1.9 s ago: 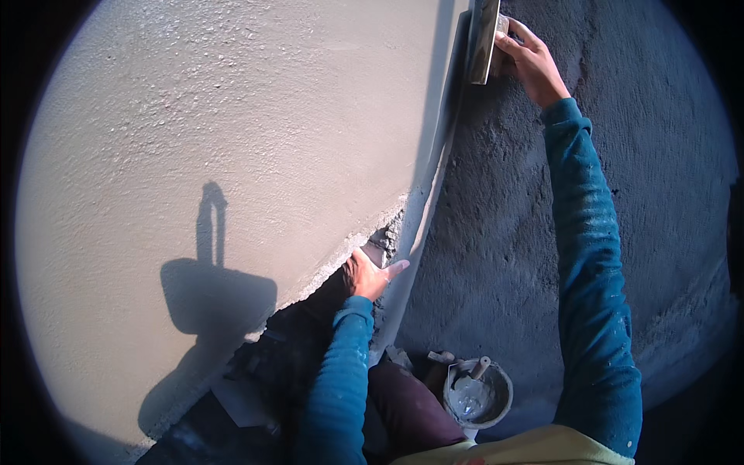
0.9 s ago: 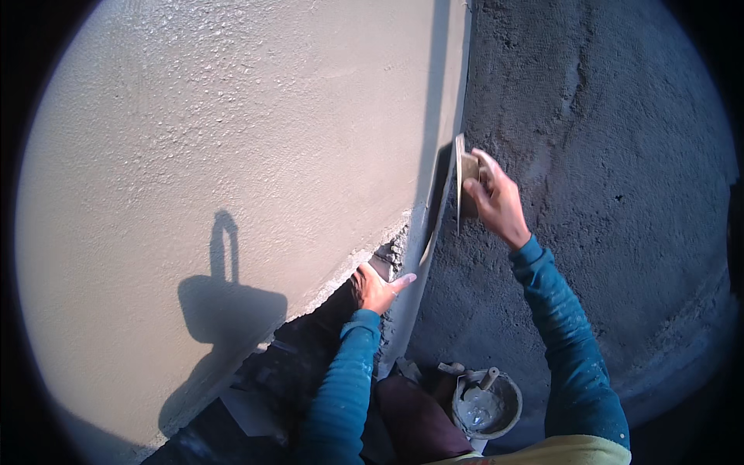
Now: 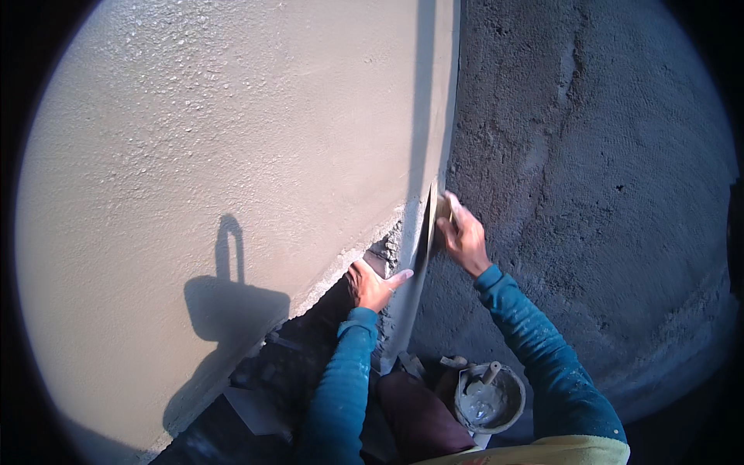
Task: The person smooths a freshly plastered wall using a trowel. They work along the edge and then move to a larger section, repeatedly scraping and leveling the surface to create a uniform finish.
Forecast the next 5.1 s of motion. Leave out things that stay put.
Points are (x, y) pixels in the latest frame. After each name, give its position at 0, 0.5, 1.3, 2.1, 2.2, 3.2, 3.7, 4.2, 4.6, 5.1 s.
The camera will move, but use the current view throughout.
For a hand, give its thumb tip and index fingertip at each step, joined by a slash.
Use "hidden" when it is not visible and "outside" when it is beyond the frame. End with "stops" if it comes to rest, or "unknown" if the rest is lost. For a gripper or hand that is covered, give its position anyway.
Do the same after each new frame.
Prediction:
flat rectangular trowel with wooden handle: (437, 221) outside (478, 298) (514, 413) (512, 411) (502, 424) (518, 398) (499, 195) (452, 81) (435, 126)
left hand: (412, 273)/(349, 251) (404, 275)/(345, 253) (405, 272)/(340, 246) (378, 264)/(317, 237) (375, 263)/(315, 236) (398, 264)/(340, 227) (389, 268)/(327, 240) (401, 268)/(344, 251) (404, 264)/(343, 248) (409, 264)/(345, 251)
right hand: (442, 221)/(449, 192) outside (483, 301)/(484, 271) (513, 408)/(510, 406) (511, 408)/(510, 406) (500, 420)/(491, 420) (522, 390)/(512, 382) (514, 190)/(504, 157) (460, 74)/(472, 53) (443, 123)/(456, 98)

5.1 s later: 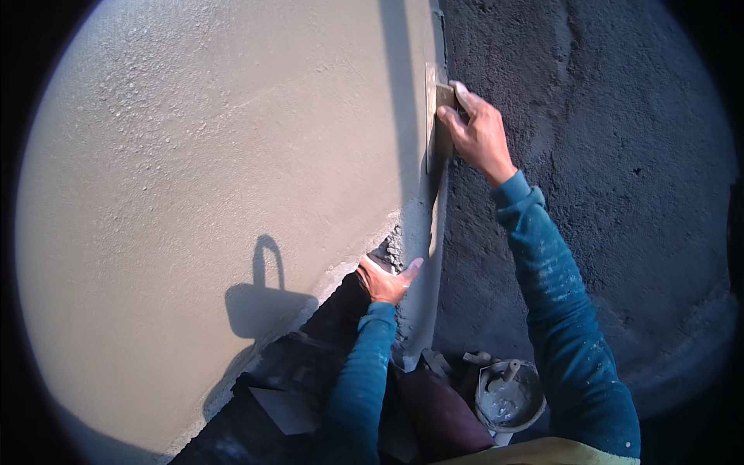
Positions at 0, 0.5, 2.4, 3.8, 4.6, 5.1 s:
flat rectangular trowel with wooden handle: (436, 116) (476, 36) (459, 114) (445, 204) (473, 158) (451, 140)
left hand: (426, 258)/(362, 249) (432, 258)/(368, 247) (431, 263)/(381, 246) (425, 260)/(363, 242) (426, 260)/(373, 249) (430, 258)/(382, 242)
right hand: (443, 113)/(455, 85) (478, 30)/(477, 2) (463, 107)/(464, 79) (458, 187)/(451, 171) (476, 149)/(466, 135) (449, 127)/(445, 116)

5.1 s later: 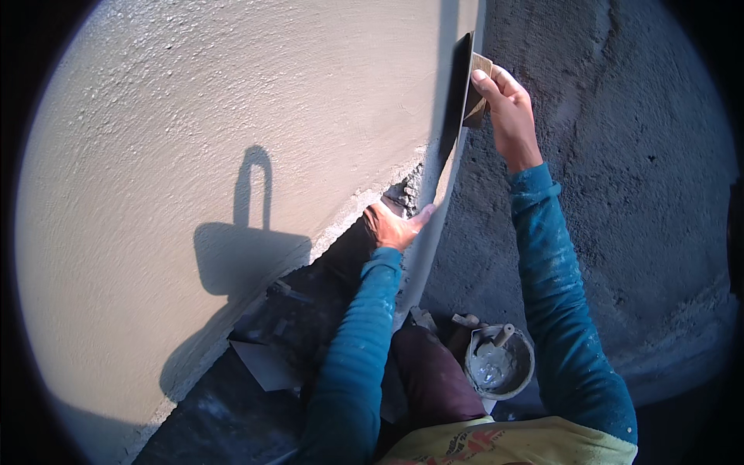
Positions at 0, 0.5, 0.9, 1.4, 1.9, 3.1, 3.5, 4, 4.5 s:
flat rectangular trowel with wooden handle: (472, 88) (418, 127) (483, 95) (445, 103) (489, 77) (472, 120) (453, 101) (493, 66) (480, 75)
left hand: (430, 209)/(381, 188) (430, 210)/(385, 186) (428, 210)/(373, 186) (430, 210)/(378, 183) (429, 211)/(372, 189) (427, 211)/(379, 188) (434, 210)/(397, 190) (428, 207)/(377, 183) (435, 208)/(388, 183)
right hand: (474, 74)/(468, 65) (449, 127)/(429, 86) (494, 80)/(482, 69) (449, 94)/(450, 76) (496, 65)/(492, 54) (495, 114)/(480, 109) (477, 89)/(468, 86) (511, 56)/(493, 51) (486, 65)/(486, 56)

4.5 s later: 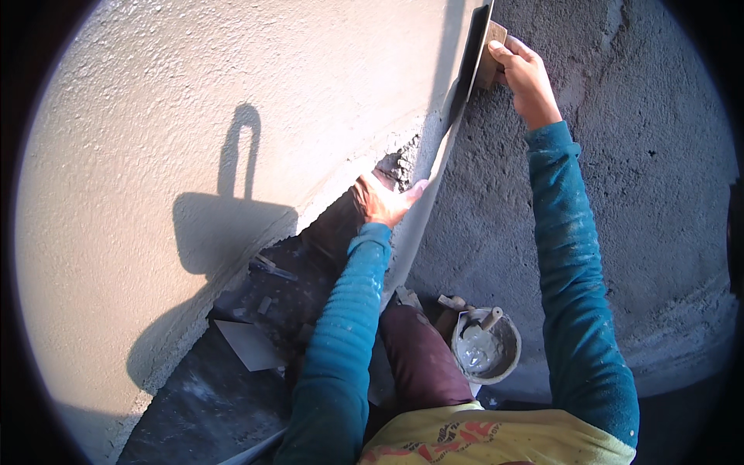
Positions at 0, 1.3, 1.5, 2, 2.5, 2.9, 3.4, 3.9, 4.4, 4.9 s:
flat rectangular trowel with wooden handle: (485, 53) (482, 59) (476, 60) (509, 58) (489, 55) (366, 109) (465, 140) (371, 131) (333, 152) (430, 82)
left hand: (429, 186)/(380, 158) (420, 190)/(364, 174) (428, 187)/(385, 163) (425, 188)/(361, 157) (424, 188)/(362, 161) (417, 186)/(385, 164) (404, 173)/(385, 157) (289, 236)/(287, 224) (263, 272)/(255, 262) (262, 276)/(247, 266)
right hand: (492, 44)/(491, 36) (486, 50)/(492, 39) (477, 52)/(480, 38) (516, 51)/(516, 40) (491, 42)/(493, 33) (398, 113)/(395, 65) (492, 140)/(466, 109) (401, 151)/(396, 110) (376, 169)/(341, 148) (437, 75)/(430, 52)

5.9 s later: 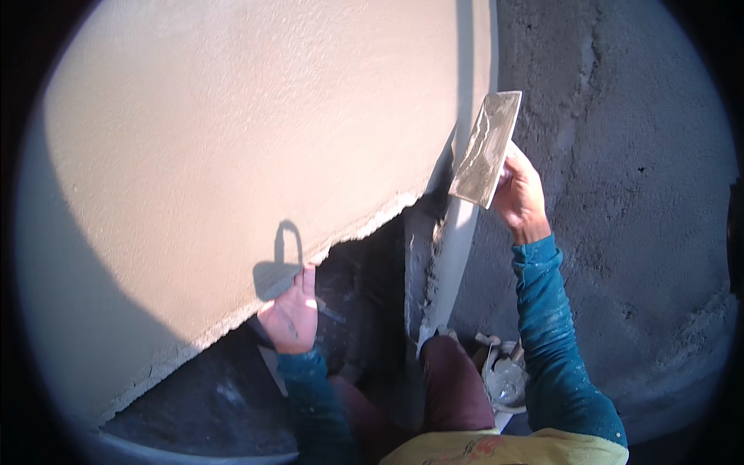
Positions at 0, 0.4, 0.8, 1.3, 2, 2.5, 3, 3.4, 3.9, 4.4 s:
flat rectangular trowel with wooden handle: (486, 149) (518, 48) outside outside outside outside (508, 54) outside (496, 17) outside
left hand: (298, 266)/(300, 265) (289, 285)/(295, 268) (345, 367)/(364, 353) (395, 385)/(395, 378) outside outside outside (379, 453)/outside (424, 416)/(431, 435) (412, 406)/(416, 425)
right hand: (504, 145)/(486, 128) (531, 41)/(514, 37) outside outside outside outside (518, 58)/(519, 56) outside (499, 22)/(508, 13) outside

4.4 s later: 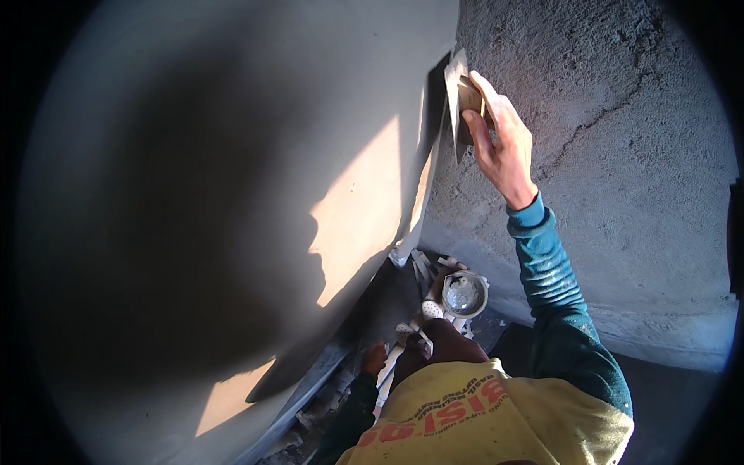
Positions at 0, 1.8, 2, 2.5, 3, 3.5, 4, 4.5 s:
flat rectangular trowel with wooden handle: (462, 102) (454, 108) (442, 131) (459, 109) (443, 132) (454, 123) (430, 147) (441, 102)
left hand: (382, 342)/(386, 348) (383, 352)/(386, 359) (392, 362)/(389, 356) (380, 354)/(381, 350) (382, 355)/(384, 353) (373, 346)/(376, 349) stops
right hand: (469, 118)/(477, 78) (456, 120)/(457, 82) (444, 145)/(445, 112) (471, 126)/(467, 88) (454, 139)/(452, 106) (462, 135)/(460, 101) (438, 154)/(439, 124) (450, 117)/(449, 79)

